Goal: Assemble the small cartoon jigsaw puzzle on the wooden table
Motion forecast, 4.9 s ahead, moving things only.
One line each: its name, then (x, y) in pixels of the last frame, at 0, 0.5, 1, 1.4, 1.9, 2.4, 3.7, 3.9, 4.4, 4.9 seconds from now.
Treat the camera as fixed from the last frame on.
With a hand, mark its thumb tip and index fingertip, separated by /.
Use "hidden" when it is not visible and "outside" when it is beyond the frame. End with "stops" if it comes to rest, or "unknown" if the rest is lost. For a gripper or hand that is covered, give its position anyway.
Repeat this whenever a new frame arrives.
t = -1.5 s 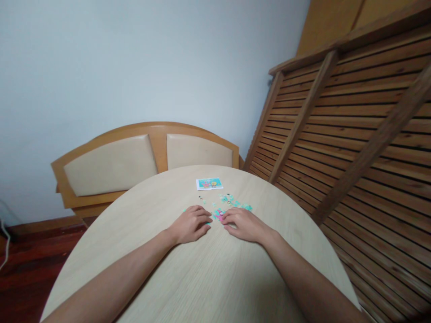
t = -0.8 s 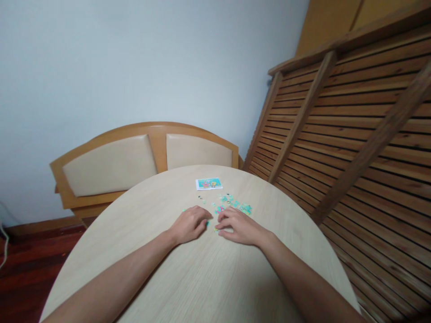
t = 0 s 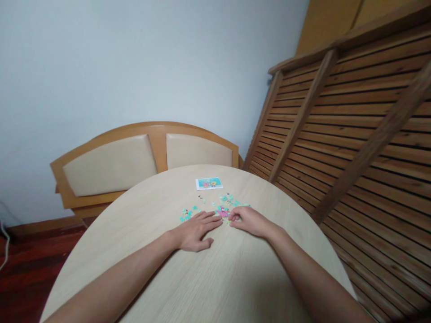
pink cartoon puzzle section: (223, 213) (223, 213) (224, 213) (223, 213) (224, 216) (224, 218) (222, 217) (223, 218) (221, 220) (221, 223)
left hand: (210, 243)/(225, 223) (210, 244)/(225, 224) (211, 244)/(226, 224) (211, 244)/(225, 224) (212, 244)/(226, 228) (196, 212)/(198, 208) (185, 205)/(183, 207) (187, 212)/(182, 212) (195, 211)/(193, 212) (204, 213)/(203, 201)
right hand: (230, 224)/(229, 223) (230, 221)/(230, 218) (229, 220)/(228, 218) (230, 220)/(226, 219) (228, 223)/(228, 226) (231, 228)/(228, 229) (229, 227)/(227, 228) (229, 227)/(226, 228) (227, 229)/(225, 231) (225, 212)/(224, 201)

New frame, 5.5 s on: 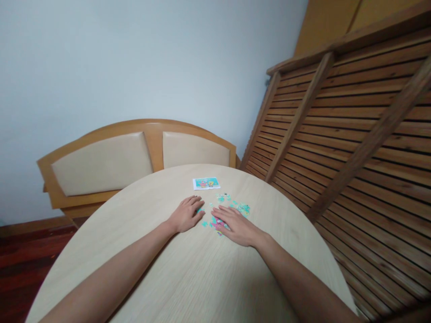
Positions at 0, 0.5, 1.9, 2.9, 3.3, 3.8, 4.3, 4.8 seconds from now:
pink cartoon puzzle section: (218, 225) (221, 228) (221, 234) stops
left hand: (204, 212)/(205, 204) (216, 237)/(225, 231) (216, 232)/(221, 232) unknown
right hand: (219, 225)/(211, 213) (247, 209)/(243, 209) (226, 221)/(221, 216) (232, 216)/(228, 211) (227, 218)/(224, 219) (228, 216)/(230, 219) (227, 218)/(224, 211) (219, 207)/(218, 194)

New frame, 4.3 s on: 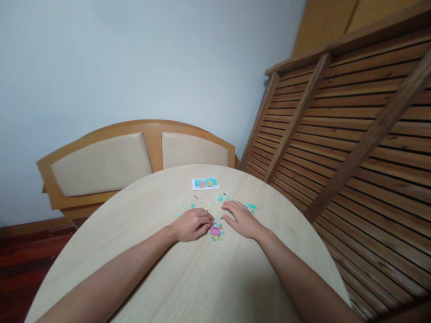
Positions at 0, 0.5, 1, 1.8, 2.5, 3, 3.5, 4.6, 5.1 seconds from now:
teal puzzle piece: (220, 198) (220, 198) (221, 211) (223, 216) stops
right hand: (224, 216)/(221, 210) (216, 206)/(215, 193) (221, 214)/(219, 208) (228, 215)/(222, 210) (229, 210)/(226, 209) (227, 213)/(223, 216) (223, 216)/(220, 211) (228, 216)/(223, 214) (224, 221)/(219, 215)

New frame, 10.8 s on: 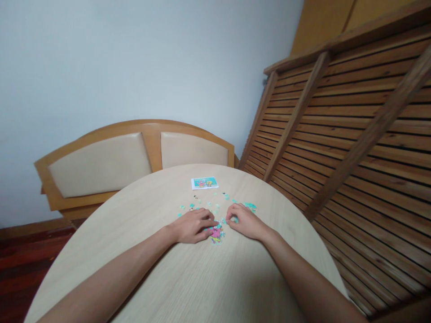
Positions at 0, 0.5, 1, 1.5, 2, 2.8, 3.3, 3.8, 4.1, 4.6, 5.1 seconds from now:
puzzle piece with dark spot: (224, 193) (224, 193) (224, 193) (224, 193) (224, 193) (222, 203) (221, 210) (224, 214) stops
left hand: (213, 233)/(220, 227) (213, 233)/(220, 227) (212, 233)/(219, 227) (210, 233)/(218, 227) (210, 233)/(218, 227) (208, 233)/(217, 225) (209, 232)/(216, 227) (201, 213)/(204, 214) (207, 224)/(213, 222) (209, 230)/(218, 230) (210, 232)/(218, 232)
right hand: (228, 220)/(227, 222) (225, 224)/(224, 220) (225, 223)/(223, 219) (237, 225)/(232, 221) (234, 224)/(231, 220) (218, 200)/(219, 193) (228, 217)/(220, 211) (231, 216)/(228, 212) (231, 219)/(231, 217) (228, 220)/(226, 216) (228, 222)/(229, 220)

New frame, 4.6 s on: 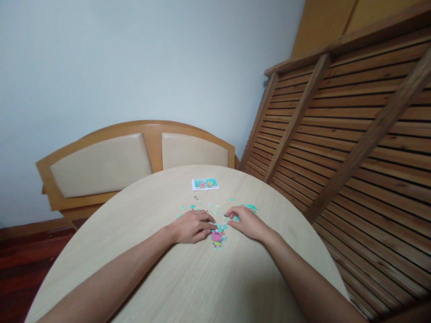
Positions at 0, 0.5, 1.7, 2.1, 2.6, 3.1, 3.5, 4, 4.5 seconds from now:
left hand: (210, 232)/(218, 231) (210, 233)/(219, 233) (210, 234)/(219, 234) (211, 234)/(219, 234) (211, 234)/(220, 233) (186, 201)/(188, 201) (191, 206)/(194, 206) (206, 219)/(212, 208) (201, 215)/(208, 210)
right hand: (229, 222)/(227, 218) (229, 223)/(230, 222) (227, 219)/(224, 216) (226, 217)/(223, 214) (227, 220)/(224, 216) (226, 217)/(223, 216) (229, 216)/(227, 215) (224, 218)/(220, 214) (213, 229)/(210, 215)

